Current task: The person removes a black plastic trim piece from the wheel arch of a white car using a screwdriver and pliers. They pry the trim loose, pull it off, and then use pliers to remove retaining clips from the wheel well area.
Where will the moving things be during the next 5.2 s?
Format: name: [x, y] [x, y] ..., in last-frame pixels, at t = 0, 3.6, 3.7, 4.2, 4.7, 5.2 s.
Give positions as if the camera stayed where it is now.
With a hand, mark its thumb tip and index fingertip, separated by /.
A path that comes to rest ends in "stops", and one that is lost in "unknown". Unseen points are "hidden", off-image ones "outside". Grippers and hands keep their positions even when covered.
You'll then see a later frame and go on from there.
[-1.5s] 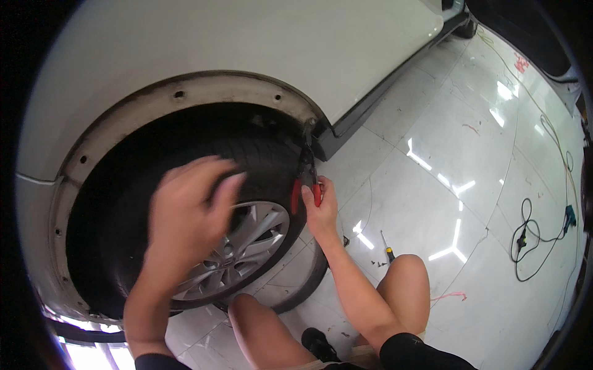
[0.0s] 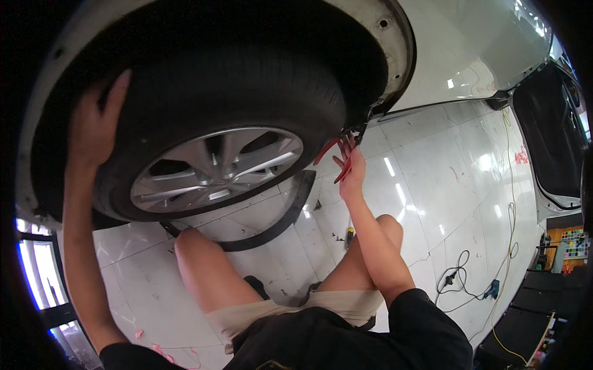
red-handled pliers: [343, 150] [443, 309] [437, 302] [436, 306] [436, 306] hidden
small white retaining clip: hidden hidden hidden hidden [471, 283] [462, 253]
left hand: [121, 88]/[116, 72] [395, 208]/[385, 194] [399, 224]/[393, 214] [423, 281]/[435, 257] [423, 283]/[432, 259] [443, 260]/[442, 252]
right hand: [358, 149]/[350, 137] [435, 307]/[435, 316] [442, 303]/[439, 310] [476, 301]/[478, 301] [472, 285]/[471, 283] [465, 253]/[460, 252]

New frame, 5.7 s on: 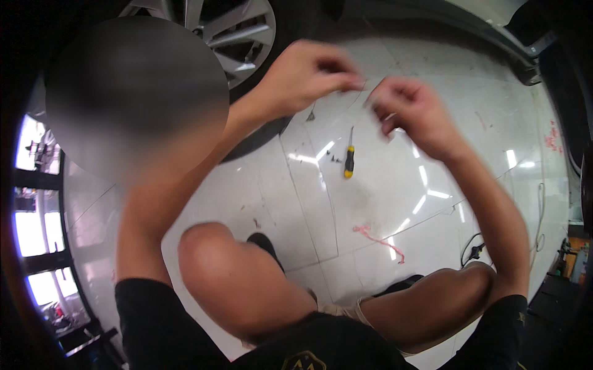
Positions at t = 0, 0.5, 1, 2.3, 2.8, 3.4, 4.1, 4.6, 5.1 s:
curved black plastic trim piece: [243, 148] [204, 175] [224, 186] [228, 189] [231, 188] [234, 189] [231, 192] [210, 192] [212, 188]
small white retaining clip: [369, 104] [317, 151] [304, 134] hidden hidden [307, 130] [304, 129] stops
left hand: [355, 87]/[352, 83] [268, 156]/[265, 149] [284, 174]/[277, 158] [283, 174]/[277, 159] [283, 172]/[277, 158] [284, 171]/[277, 158] [282, 171]/[276, 157] [264, 166]/[260, 163] [256, 199]/[254, 202]
right hand: [378, 104]/[374, 112] [323, 155]/[324, 154] [311, 135]/[313, 132] [314, 133]/[315, 129] [313, 131]/[315, 125] [313, 132]/[317, 127] [309, 129]/[315, 126] [325, 157]/[323, 154] [320, 154]/[324, 160]

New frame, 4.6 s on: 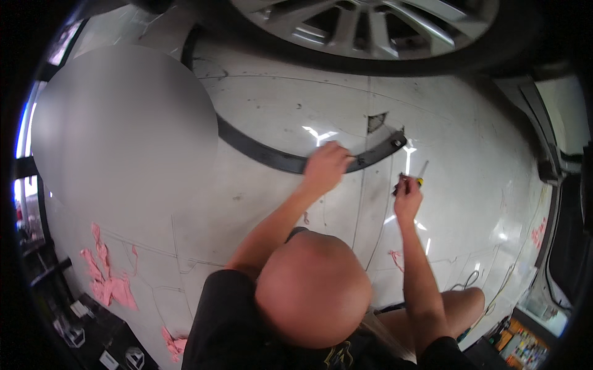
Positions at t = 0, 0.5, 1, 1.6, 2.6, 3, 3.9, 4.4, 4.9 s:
curved black plastic trim piece: [259, 154] [260, 148] [260, 148] [260, 148] [260, 148] [260, 148] [257, 143] stops
small white retaining clip: hidden hidden hidden [277, 172] [295, 165] [257, 155] stops
left hand: [351, 163]/[346, 157] [321, 191]/[315, 192] [317, 121]/[316, 110] [279, 168]/[276, 161] [297, 167]/[295, 162] [262, 155]/[258, 152] stops
right hand: [402, 182]/[401, 177] [398, 175]/[396, 180] [397, 192]/[394, 195] [354, 194]/[361, 174] [340, 192]/[336, 173] [340, 192]/[339, 173] [330, 193]/[325, 173] stops

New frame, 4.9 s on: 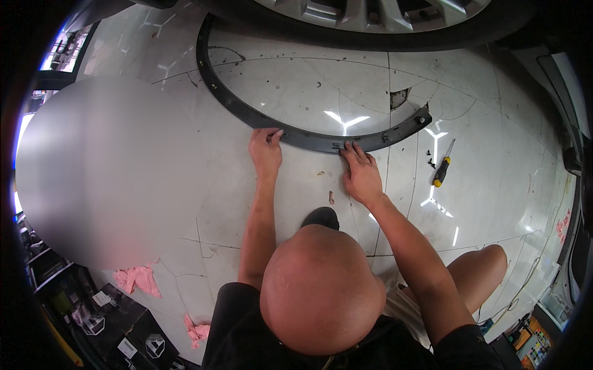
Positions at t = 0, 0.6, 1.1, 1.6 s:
left hand: [279, 132]/[277, 131] [288, 138]/[280, 133] [288, 136]/[283, 136] [281, 156]/[277, 142]

